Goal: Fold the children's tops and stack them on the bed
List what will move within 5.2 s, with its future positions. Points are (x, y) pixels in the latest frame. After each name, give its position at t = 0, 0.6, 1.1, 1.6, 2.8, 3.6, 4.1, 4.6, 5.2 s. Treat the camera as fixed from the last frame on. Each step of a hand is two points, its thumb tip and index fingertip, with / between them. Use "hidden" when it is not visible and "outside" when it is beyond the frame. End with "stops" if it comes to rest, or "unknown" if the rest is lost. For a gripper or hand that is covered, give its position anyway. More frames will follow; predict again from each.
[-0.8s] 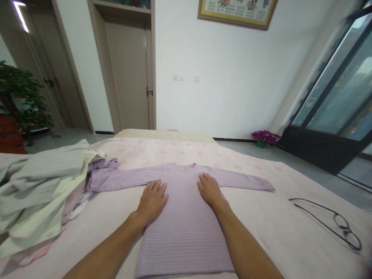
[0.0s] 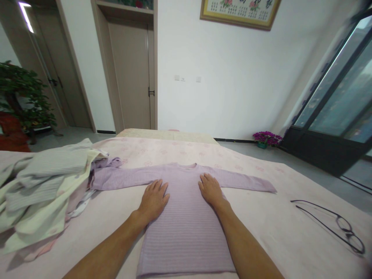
left hand: (167, 194)/(167, 184) (161, 185)/(163, 184) (111, 171)/(107, 166) (109, 175)/(107, 166) (147, 184)/(146, 180) (151, 190)/(158, 183) stops

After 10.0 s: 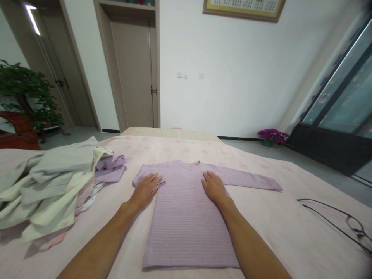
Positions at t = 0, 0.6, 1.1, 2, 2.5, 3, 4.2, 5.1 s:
lilac ribbed long-sleeved children's top: (187, 208) (187, 208) (187, 208) (186, 213) (187, 210) (191, 210) (202, 209) (200, 194)
left hand: (159, 186)/(162, 178) (159, 186)/(162, 178) (156, 179)/(158, 176) (176, 189)/(178, 177) (160, 182)/(159, 189) (151, 222)/(149, 225) (177, 180)/(177, 175) (181, 166)/(182, 170)
right hand: (203, 180)/(204, 174) (203, 180)/(204, 174) (204, 180)/(204, 174) (173, 183)/(171, 181) (197, 173)/(197, 173) (212, 163)/(215, 163) (214, 157)/(212, 156) (185, 233)/(179, 229)

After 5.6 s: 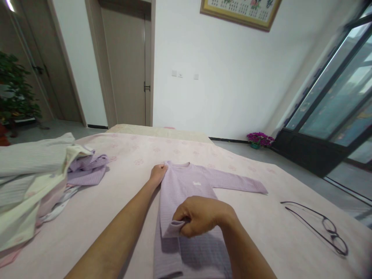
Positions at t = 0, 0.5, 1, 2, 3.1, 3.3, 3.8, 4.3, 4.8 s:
lilac ribbed long-sleeved children's top: (187, 193) (188, 199) (188, 202) (188, 196) (192, 209) (192, 211) (193, 210) (193, 214) (188, 218)
left hand: (168, 167)/(168, 172) (167, 167)/(165, 166) (167, 168)/(168, 166) (164, 182)/(166, 174) unknown
right hand: (188, 235)/(186, 236) (173, 257)/(163, 251) (168, 271)/(161, 254) (170, 253)/(168, 242) unknown

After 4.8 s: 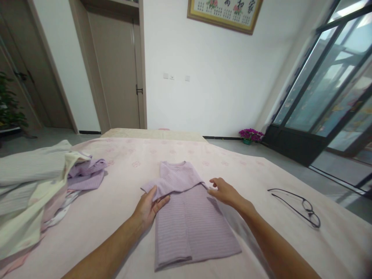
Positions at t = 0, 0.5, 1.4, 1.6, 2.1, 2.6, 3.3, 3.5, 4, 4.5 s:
lilac ribbed long-sleeved children's top: (186, 210) (184, 210) (181, 209) (181, 209) (181, 201) (180, 202) (180, 203) (180, 202) (180, 203) (176, 205)
left hand: (160, 186)/(160, 184) (152, 178)/(154, 175) (150, 169)/(152, 167) (160, 178)/(164, 172) (189, 233)/(201, 230) (202, 238)/(209, 240) (204, 275)/(214, 252) (203, 274)/(213, 243) (185, 233)/(192, 233) (183, 263)/(191, 254)
right hand: (209, 191)/(209, 182) (213, 212)/(206, 196) (196, 200)/(191, 191) (193, 184)/(189, 177) (192, 165)/(191, 170) (190, 167)/(188, 168) (188, 168)/(186, 167) (189, 171)/(187, 168) (185, 191)/(184, 180) (178, 210)/(176, 195)

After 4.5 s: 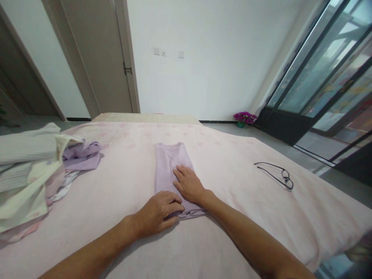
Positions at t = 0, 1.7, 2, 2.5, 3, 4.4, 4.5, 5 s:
lilac ribbed long-sleeved children's top: (173, 177) (165, 165) (161, 161) stops
left hand: (179, 218)/(186, 212) (163, 157)/(165, 153) (178, 187)/(180, 182) (183, 185)/(183, 186) (188, 181)/(187, 183) (184, 185)/(184, 185) (181, 183)/(183, 181) (170, 191)/(172, 192)

